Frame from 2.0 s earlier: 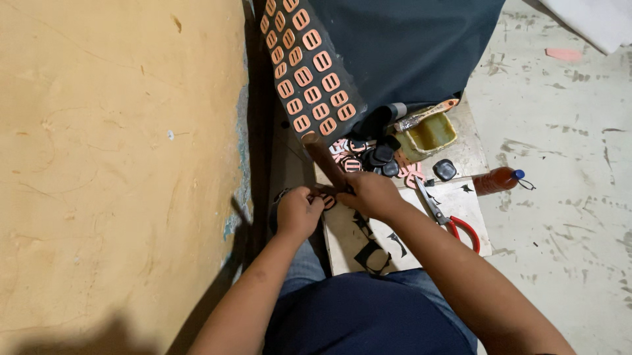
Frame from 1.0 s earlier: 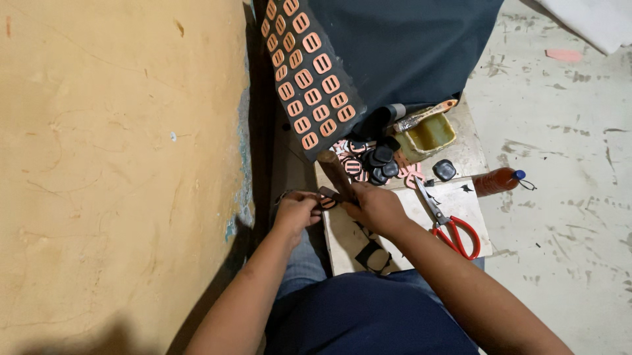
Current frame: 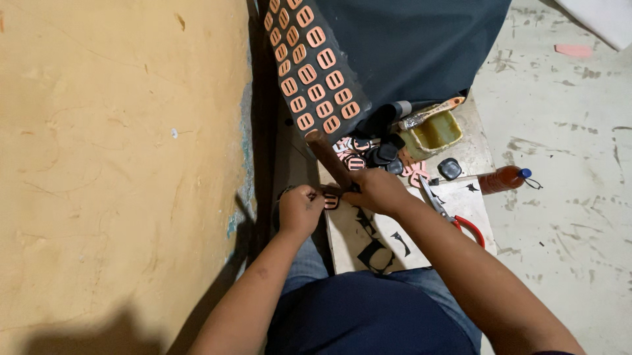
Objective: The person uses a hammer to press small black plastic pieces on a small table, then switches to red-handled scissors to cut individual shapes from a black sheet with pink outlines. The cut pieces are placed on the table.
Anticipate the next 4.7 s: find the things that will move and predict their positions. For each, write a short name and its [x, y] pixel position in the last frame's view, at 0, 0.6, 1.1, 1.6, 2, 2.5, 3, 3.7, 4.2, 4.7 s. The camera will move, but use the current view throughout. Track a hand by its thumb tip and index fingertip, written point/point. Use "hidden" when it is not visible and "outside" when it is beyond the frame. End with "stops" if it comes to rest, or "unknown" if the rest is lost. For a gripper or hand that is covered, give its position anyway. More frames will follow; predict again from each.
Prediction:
wooden-handled hammer: [338, 172] [331, 172] [345, 181] [337, 182] [333, 175] [334, 174] [399, 190] [399, 220] [360, 207] [361, 205]
right hand: [341, 199]/[343, 184] [337, 198]/[344, 185] [341, 204]/[347, 193] [343, 202]/[352, 190] [336, 197]/[341, 181] [341, 199]/[344, 185] [378, 209]/[383, 201] [387, 217]/[388, 201] [354, 216]/[360, 197] [352, 212]/[363, 209]

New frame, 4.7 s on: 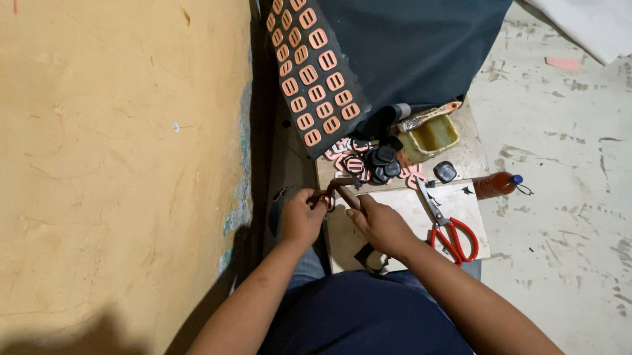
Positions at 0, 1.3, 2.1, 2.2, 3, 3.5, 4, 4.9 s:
wooden-handled hammer: [357, 205] [358, 197] [350, 198] [349, 201] [367, 205] [351, 208] [357, 201] [396, 207]
black-covered pink buckle: [327, 201] [326, 198] [328, 199] [328, 199] [319, 199] [320, 204] [318, 201] [358, 209]
left hand: [329, 194]/[323, 190] [325, 196]/[315, 182] [330, 198]/[311, 185] [331, 196]/[312, 184] [321, 195]/[320, 181] [322, 193]/[316, 191] [320, 192]/[317, 186] [355, 213]/[353, 197]
right hand: [348, 211]/[359, 209] [348, 203]/[362, 200] [342, 210]/[354, 202] [342, 209]/[354, 203] [354, 198]/[354, 209] [339, 216]/[349, 221] [346, 208]/[352, 207] [374, 220]/[378, 210]

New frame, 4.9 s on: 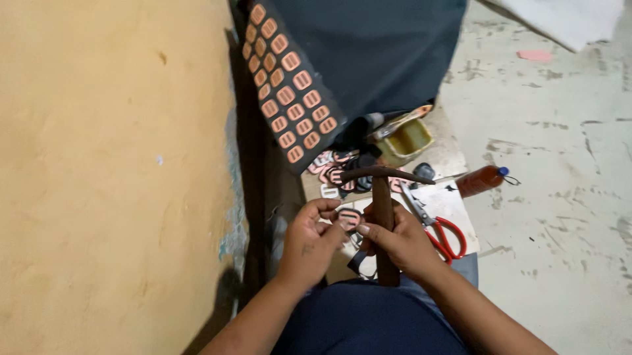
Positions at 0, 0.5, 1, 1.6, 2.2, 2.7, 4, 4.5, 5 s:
wooden-handled hammer: [383, 212] [413, 228] [437, 237] [441, 242] [431, 241] [447, 251] [460, 288] [445, 262] [444, 255]
black-covered pink buckle: [347, 218] [380, 238] [357, 220] [369, 232] [376, 243] [378, 243] [377, 251] [366, 241] [369, 239]
left hand: [344, 222]/[340, 206] [368, 244]/[379, 234] [360, 226]/[354, 201] [369, 244]/[369, 230] [382, 250]/[376, 212] [379, 242]/[374, 222] [385, 255]/[372, 248] [366, 237]/[359, 226] [367, 237]/[364, 225]
right hand: [364, 227]/[367, 217] [385, 246]/[388, 223] [417, 248]/[417, 223] [422, 245]/[414, 241] [394, 265]/[400, 239] [441, 240]/[425, 247] [418, 268]/[431, 264] [416, 265]/[412, 264] [423, 247]/[419, 250]

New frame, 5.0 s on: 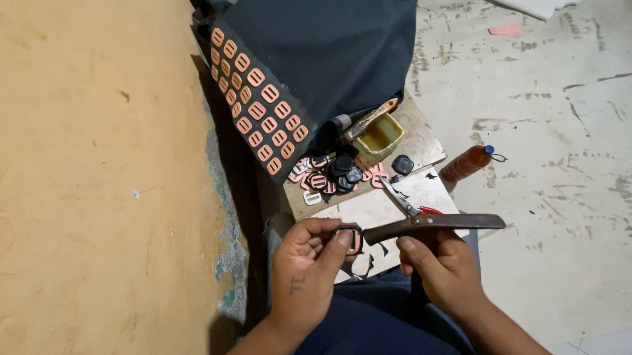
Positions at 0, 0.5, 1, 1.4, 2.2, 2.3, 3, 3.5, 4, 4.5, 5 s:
wooden-handled hammer: [424, 245] [347, 219] [322, 212] [340, 205] [373, 227] [373, 233] stops
black-covered pink buckle: [348, 240] [297, 225] [299, 222] [291, 216] [355, 230] [360, 231] [381, 232] [369, 237] [350, 173] stops
left hand: [345, 238]/[342, 226] [296, 217]/[294, 216] [301, 218]/[299, 217] [297, 216]/[292, 209] [339, 228]/[335, 212] [342, 229]/[341, 215] [343, 226]/[331, 189] [356, 242]/[361, 251] [338, 248]/[324, 215] [287, 258]/[331, 226] [297, 277]/[342, 250]
right hand: [405, 239]/[404, 242] [345, 228]/[338, 205] [324, 223]/[316, 203] [342, 215]/[339, 191] [359, 230]/[356, 212] [365, 228]/[360, 206] [392, 224]/[387, 231] [372, 240]/[364, 242] [352, 182]/[359, 172] [343, 261]/[300, 251] [331, 335]/[289, 271]

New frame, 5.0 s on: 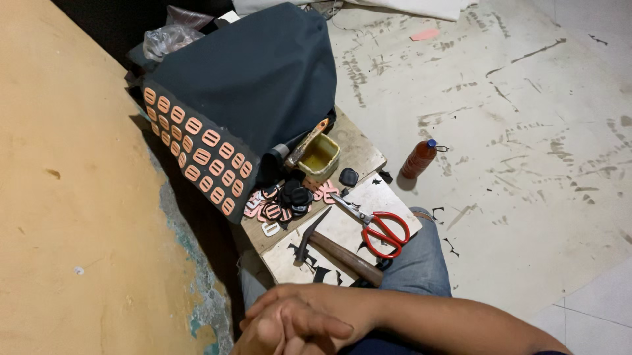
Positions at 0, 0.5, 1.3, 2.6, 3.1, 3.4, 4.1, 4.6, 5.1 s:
left hand: [266, 312]/[310, 272] [260, 310]/[308, 264] [271, 273]/[332, 251] [326, 313]/[323, 338] [325, 321]/[321, 349] [307, 308]/[338, 317] [319, 279]/[341, 295] [297, 266]/[292, 255] [289, 277]/[288, 270]
right hand: outside/[253, 309] [306, 352]/[267, 302] [296, 337]/[274, 310] [332, 335]/[287, 304] [327, 333]/[300, 309] [336, 329]/[285, 279] [316, 316]/[291, 283] [359, 202]/[364, 189] [343, 177]/[355, 164]

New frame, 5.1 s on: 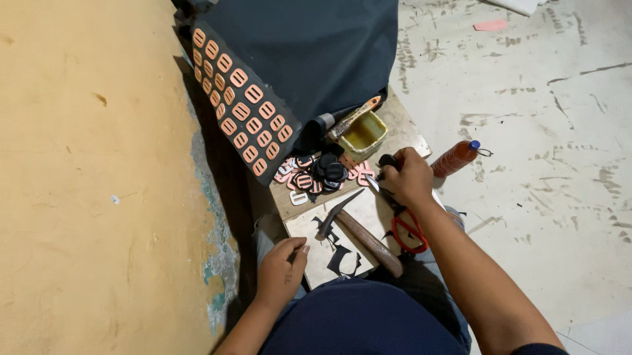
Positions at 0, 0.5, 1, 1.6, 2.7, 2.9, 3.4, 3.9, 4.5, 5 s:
wooden-handled hammer: [359, 232] [359, 232] [360, 227] [356, 216] [298, 200] [279, 195] [287, 201] [297, 197] [296, 194] [300, 193]
black-covered pink buckle: [389, 163] [310, 226] [286, 232] [287, 231] [286, 222] stops
left hand: [306, 249]/[305, 242] [314, 225]/[321, 224] [289, 220]/[289, 214] [292, 220]/[293, 217] [291, 212]/[289, 212] [284, 214]/[285, 211] [287, 210]/[282, 206] [289, 210]/[286, 212] [291, 214]/[294, 212] [290, 215]/[293, 210]
right hand: [379, 162]/[395, 151] [337, 247]/[331, 226] [382, 257]/[377, 226] [336, 225]/[345, 202] [291, 216]/[295, 202] [284, 211]/[288, 196] [297, 218]/[296, 200] stops

